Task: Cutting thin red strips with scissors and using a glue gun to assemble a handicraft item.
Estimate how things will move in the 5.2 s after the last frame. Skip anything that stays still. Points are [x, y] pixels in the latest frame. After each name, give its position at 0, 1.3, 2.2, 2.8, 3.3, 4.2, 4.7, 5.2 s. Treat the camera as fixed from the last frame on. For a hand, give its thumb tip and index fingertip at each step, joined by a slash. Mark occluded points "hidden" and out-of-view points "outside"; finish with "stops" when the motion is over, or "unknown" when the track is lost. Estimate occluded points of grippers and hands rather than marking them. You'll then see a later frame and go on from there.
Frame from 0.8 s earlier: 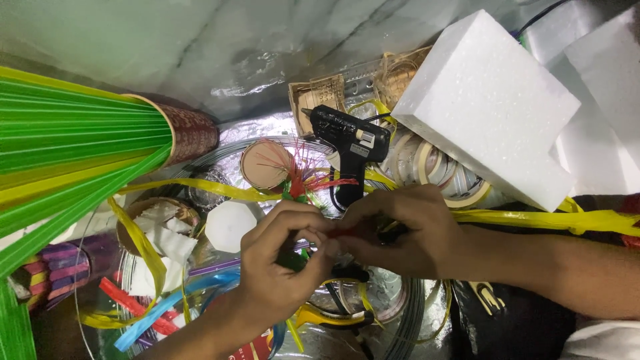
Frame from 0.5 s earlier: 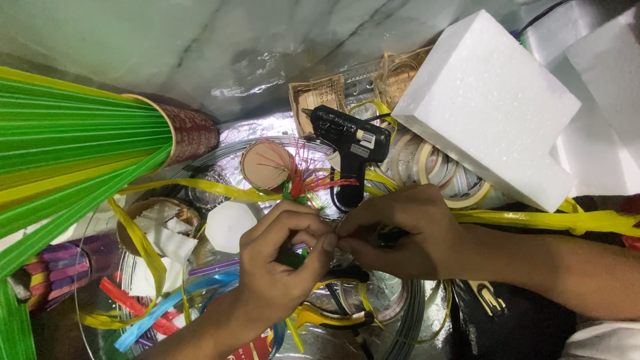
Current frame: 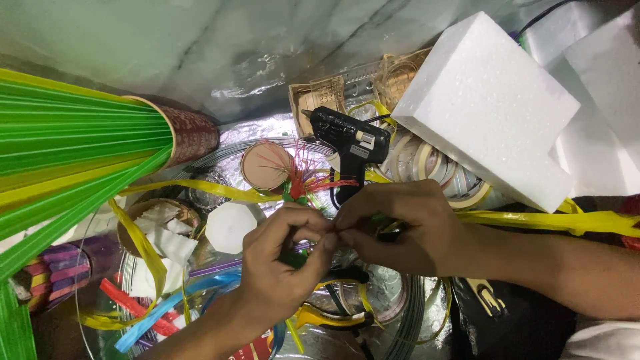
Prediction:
left hand: [331, 236]/[327, 225] [327, 238]/[323, 233] [321, 234]/[315, 230] [330, 238]/[327, 214] [331, 240]/[324, 218] [333, 237]/[334, 221] [335, 237]/[333, 227] [342, 241]/[334, 238]

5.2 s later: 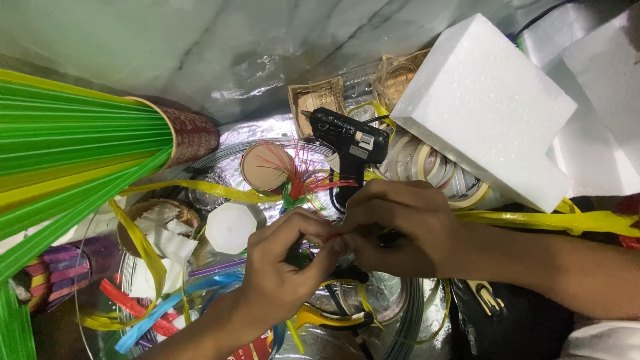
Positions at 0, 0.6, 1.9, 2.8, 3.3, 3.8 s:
small red plastic strip: [332, 237] [335, 236] [342, 259] [337, 244] [335, 248] [332, 244]
left hand: [342, 241]/[334, 238] [338, 242]/[331, 231] [331, 248]/[327, 252] [340, 248]/[320, 245] [336, 255]/[300, 277] [333, 248]/[298, 268]
right hand: [342, 237]/[346, 224] [344, 236]/[344, 230] [343, 245]/[341, 246] [347, 236]/[342, 234] [340, 250]/[340, 246] [341, 243]/[342, 237]

